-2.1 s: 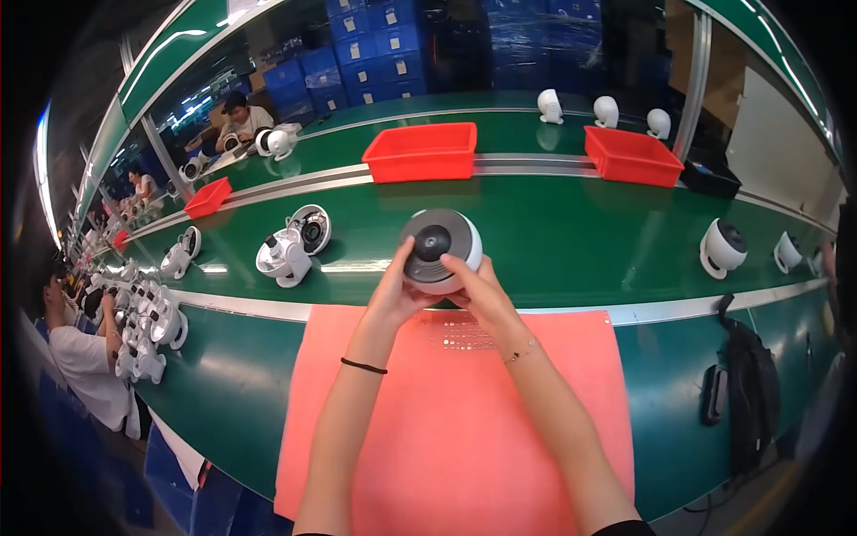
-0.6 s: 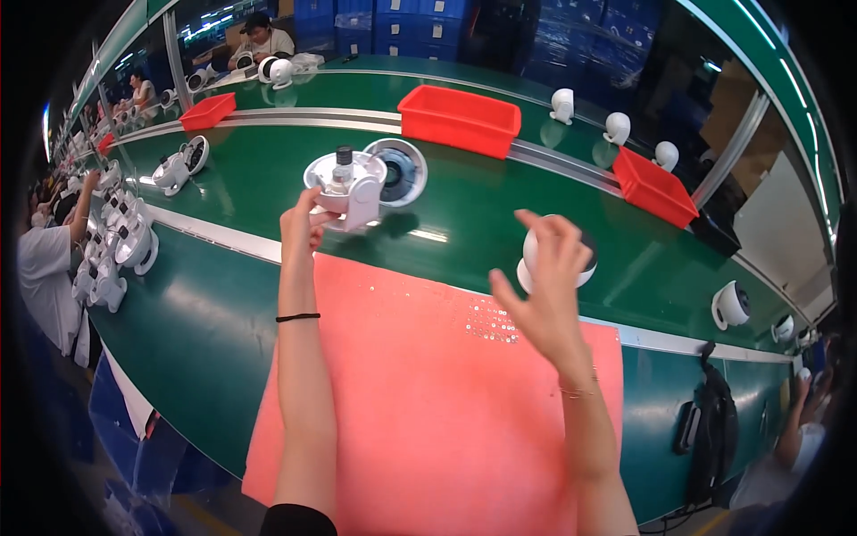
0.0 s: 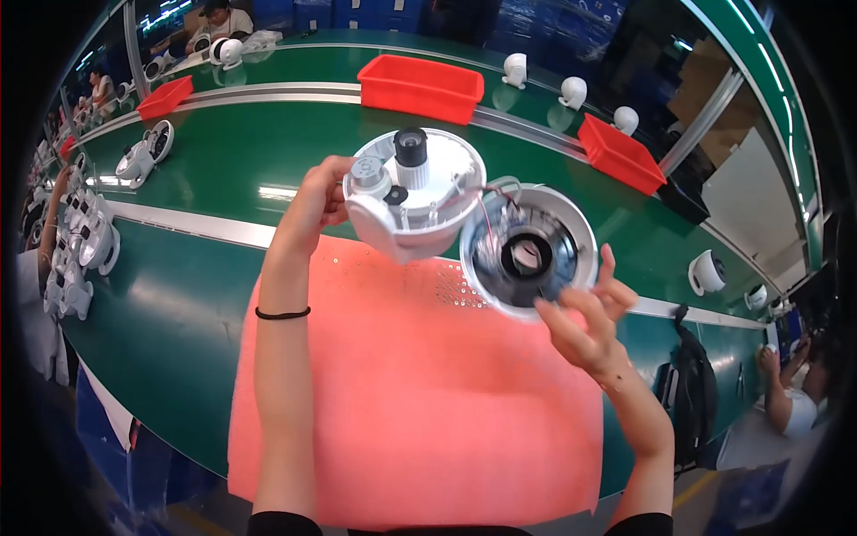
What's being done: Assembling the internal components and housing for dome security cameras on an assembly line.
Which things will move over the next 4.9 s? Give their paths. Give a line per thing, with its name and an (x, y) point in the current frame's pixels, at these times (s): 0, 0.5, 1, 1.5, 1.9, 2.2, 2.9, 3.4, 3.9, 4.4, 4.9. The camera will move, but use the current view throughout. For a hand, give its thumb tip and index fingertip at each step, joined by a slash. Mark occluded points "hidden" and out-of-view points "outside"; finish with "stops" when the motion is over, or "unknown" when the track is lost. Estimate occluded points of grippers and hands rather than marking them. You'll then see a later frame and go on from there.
white dome camera with black face: (435, 208) (456, 458) (458, 471) (454, 474) (455, 470) (452, 469) (449, 465) (450, 457) (458, 424) (471, 306) (429, 174)
left hand: (349, 160)/(363, 178) (500, 408)/(491, 412) outside/(403, 481) (393, 519)/(398, 467) (424, 519)/(393, 446) (405, 511)/(371, 475) (414, 504)/(354, 478) (399, 501)/(356, 479) (434, 474)/(414, 386) (367, 348)/(380, 238) (333, 144)/(375, 140)
right hand: (555, 307)/(536, 312) (560, 507)/(537, 458) (546, 492)/(517, 444) (503, 492)/(481, 443) (495, 473)/(481, 428) (490, 470)/(488, 423) (484, 450)/(497, 424) (480, 520)/(438, 506) (476, 475)/(478, 379) (448, 374)/(510, 222) (397, 237)/(464, 149)

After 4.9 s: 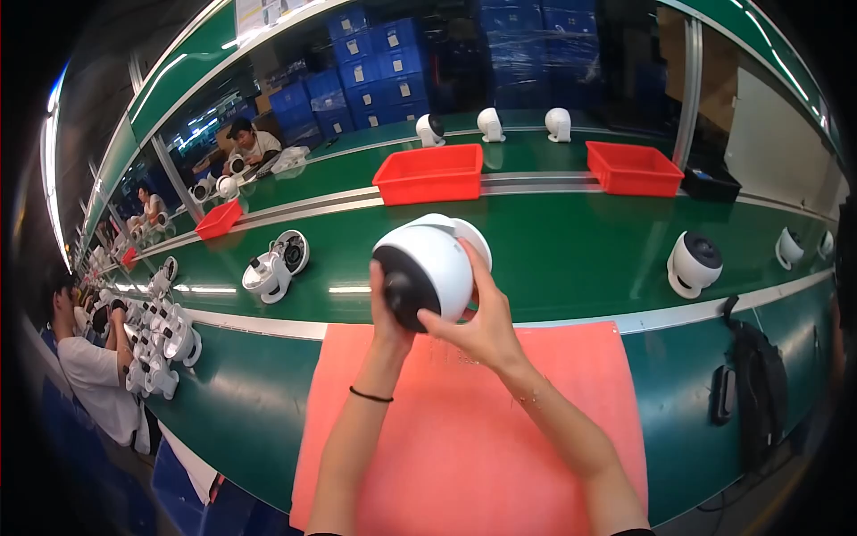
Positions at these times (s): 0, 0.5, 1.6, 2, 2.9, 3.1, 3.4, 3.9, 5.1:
white dome camera with black face: (428, 272) (490, 273) (496, 281) stops
white dome camera with black face: (273, 269) (273, 269) (273, 269) (273, 269) (320, 250) (355, 255) (362, 277) (375, 476) (390, 493)
left hand: (371, 262)/(405, 249) (424, 270)/(425, 270) (454, 320)/(472, 297) (299, 267)/(297, 266) (289, 256)/(304, 262) (314, 254)/(336, 263) (332, 260)/(353, 275) (425, 446)/(420, 447) outside/(357, 497)
right hand: (428, 318)/(463, 242) (500, 263)/(513, 269) (429, 308)/(418, 293) (368, 415)/(357, 391) (382, 356)/(359, 321) (435, 324)/(398, 295) (485, 337)/(460, 332) (431, 520)/(417, 474) (424, 514)/(425, 476)

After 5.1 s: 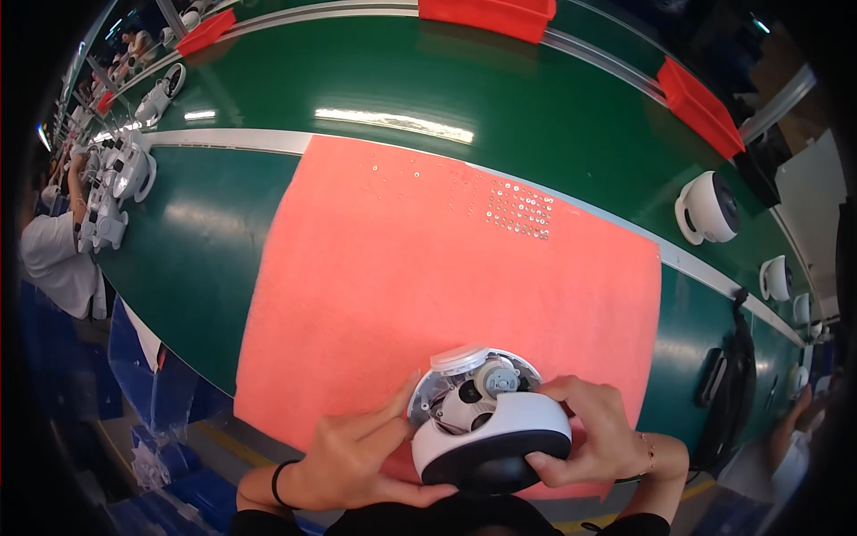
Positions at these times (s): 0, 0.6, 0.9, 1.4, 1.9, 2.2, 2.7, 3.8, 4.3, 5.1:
white dome camera with black face: (485, 422) (480, 421) (481, 424) (474, 420) (479, 413) (480, 419) (500, 296) (544, 124) (726, 206) (726, 206)
left hand: (443, 481)/(416, 419) (418, 450)/(385, 415) (434, 453)/(374, 422) (422, 453)/(387, 419) (423, 454)/(388, 418) (447, 448)/(446, 394) (453, 373)/(448, 222) (514, 104)/(494, 95) (123, 475)/(72, 243) (282, 309)/(420, 282)
right hand: (527, 449)/(532, 395) (528, 393)/(549, 383) (522, 391)/(548, 382) (492, 477)/(484, 440) (498, 482)/(487, 455) (512, 426)/(503, 351) (510, 345)/(549, 226) (578, 118)/(573, 117) (785, 190)/(775, 162) (825, 253)/(825, 215)

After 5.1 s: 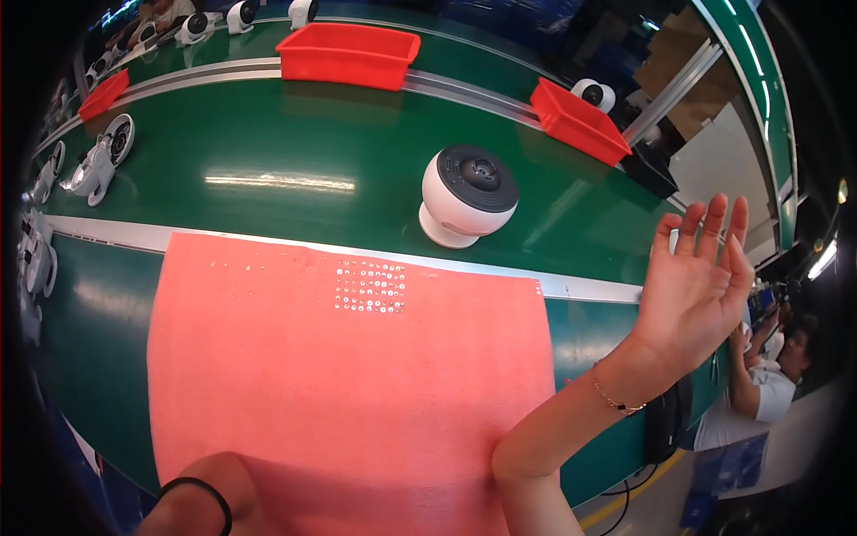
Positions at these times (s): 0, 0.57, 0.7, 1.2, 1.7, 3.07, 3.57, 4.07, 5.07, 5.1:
white dome camera with black face: (99, 162) (99, 162) (99, 162) (99, 162) (99, 162) (99, 162) (146, 161) (157, 153) (140, 382) (156, 387)
left hand: (106, 450)/(135, 450) (282, 494)/outside (410, 494)/(488, 535) (745, 347)/(751, 382) (254, 127)/(255, 105) (285, 248)/(277, 242) (167, 173)/(157, 199) (160, 166)/(170, 170) (260, 159)/(299, 177) (265, 166)/(302, 182)
right hand: (737, 243)/(731, 198) (738, 243)/(730, 197) (739, 245)/(733, 198) (766, 280)/(766, 231) (769, 287)/(770, 272) unknown

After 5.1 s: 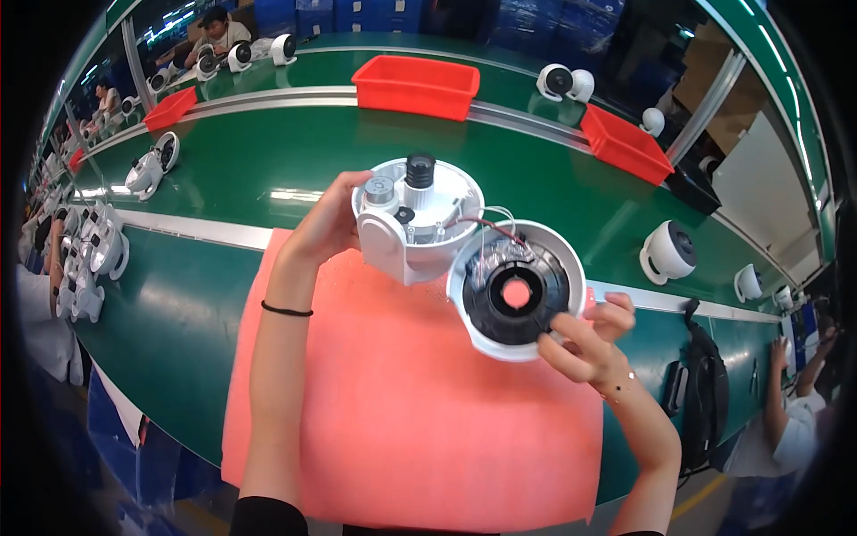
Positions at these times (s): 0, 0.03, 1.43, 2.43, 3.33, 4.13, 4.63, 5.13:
white dome camera with black face: (435, 230) (430, 240) (418, 455) (423, 457) (410, 457) (414, 418) (358, 267) (437, 190)
left hand: (365, 172)/(394, 189) (369, 178)/(396, 194) (389, 502)/(349, 444) (392, 498)/(355, 451) (387, 490)/(330, 475) (410, 473)/(375, 380) (315, 261)/(349, 243) (375, 165)/(403, 180)
right hand: (554, 328)/(541, 343) (556, 341)/(547, 357) (468, 462)/(474, 436) (460, 435)/(484, 429) (432, 478)/(417, 432) (439, 450)/(439, 370) (378, 315)/(419, 205) (423, 211)/(457, 183)

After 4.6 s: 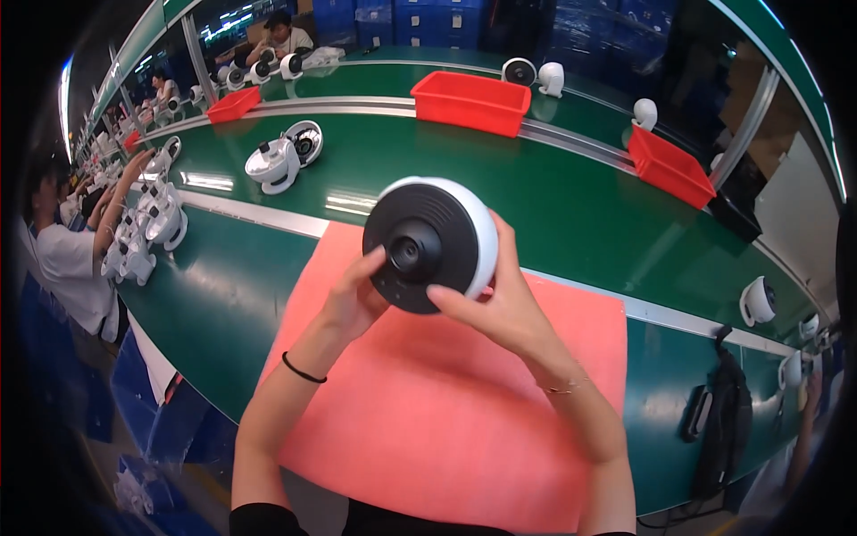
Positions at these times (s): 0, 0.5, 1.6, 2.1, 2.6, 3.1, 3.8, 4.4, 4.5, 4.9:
white dome camera with black face: (428, 244) (497, 195) (613, 245) stops
white dome camera with black face: (280, 158) (280, 158) (319, 159) (337, 161) (411, 238) (446, 347) (463, 429) (464, 440) stops
left hand: (385, 246)/(415, 236) (442, 171)/(466, 187) (314, 167)/(312, 179) (307, 163)/(308, 163) (327, 201)/(359, 215) (418, 273)/(432, 288) (388, 438)/(397, 421) (406, 489)/(415, 445) (408, 491)/(404, 452) (433, 480)/(384, 456)
right hand: (436, 295)/(479, 208) (482, 215)/(514, 193) (695, 217)/(691, 215) (643, 201)/(640, 181) (516, 296)/(499, 272) (543, 437)/(550, 413) (516, 455)/(499, 403) (507, 454)/(489, 404) (501, 450)/(488, 401) (497, 415)/(512, 403)

